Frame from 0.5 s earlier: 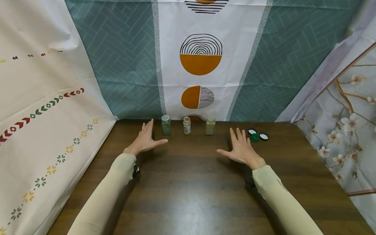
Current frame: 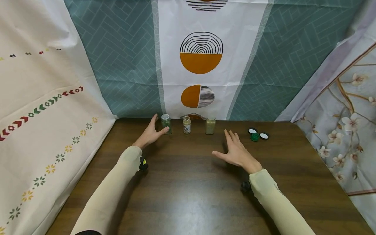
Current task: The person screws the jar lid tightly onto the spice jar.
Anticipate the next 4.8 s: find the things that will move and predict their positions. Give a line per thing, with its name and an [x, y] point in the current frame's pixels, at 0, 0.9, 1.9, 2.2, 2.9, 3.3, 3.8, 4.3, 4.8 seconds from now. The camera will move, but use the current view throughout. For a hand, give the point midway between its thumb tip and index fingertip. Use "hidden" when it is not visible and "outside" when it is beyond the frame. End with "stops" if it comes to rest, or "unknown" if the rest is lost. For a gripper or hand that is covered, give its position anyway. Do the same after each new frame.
glass jar of green herbs: [166, 125] [167, 125] [173, 134] [176, 138] [182, 143] [184, 146] [186, 148] [187, 150] [189, 151]
left hand: [160, 120] [163, 120] [168, 130] [172, 133] [178, 140] [181, 143] [183, 145] [183, 146] [186, 149]
right hand: [218, 141] [208, 143] unknown

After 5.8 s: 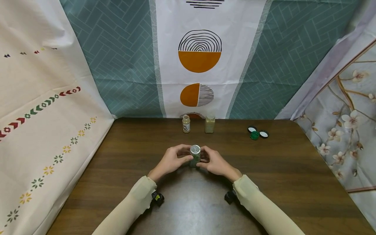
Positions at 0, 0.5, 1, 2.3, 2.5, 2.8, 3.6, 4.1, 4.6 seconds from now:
left hand: [191, 153] [193, 156] [195, 158] [196, 163] stops
right hand: [194, 159] [196, 161] [197, 163] [198, 165] [198, 165] [199, 165] [198, 165] [203, 161] [225, 140]

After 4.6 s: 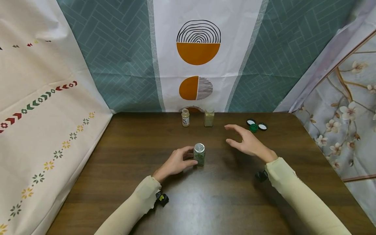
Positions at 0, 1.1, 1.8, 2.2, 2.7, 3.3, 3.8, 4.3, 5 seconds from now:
right hand: [224, 134] [258, 117] [270, 118] [268, 119] [265, 124] stops

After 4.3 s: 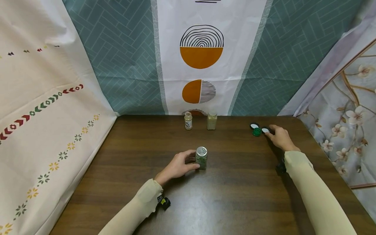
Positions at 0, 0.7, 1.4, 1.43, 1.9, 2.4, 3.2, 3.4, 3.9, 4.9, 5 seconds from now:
black lid with white liner: [266, 131] [267, 130] [271, 130] [271, 130] [272, 133] [265, 133] [247, 140] [244, 141] [238, 144] [229, 150] [228, 151]
right hand: [267, 129] [267, 129] [272, 129] [272, 129] [273, 131] [266, 132] [247, 140] [244, 141] [238, 143] [227, 149] [226, 150]

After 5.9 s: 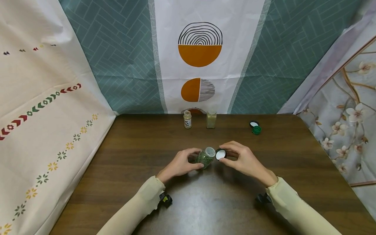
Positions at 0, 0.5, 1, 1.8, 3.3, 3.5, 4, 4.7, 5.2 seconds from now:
black lid with white liner: [220, 154] [216, 152] [214, 152] [214, 154] stops
right hand: [218, 155] [213, 153] [212, 154] [210, 155] [210, 154] [210, 155] [209, 155] [210, 152] [210, 156]

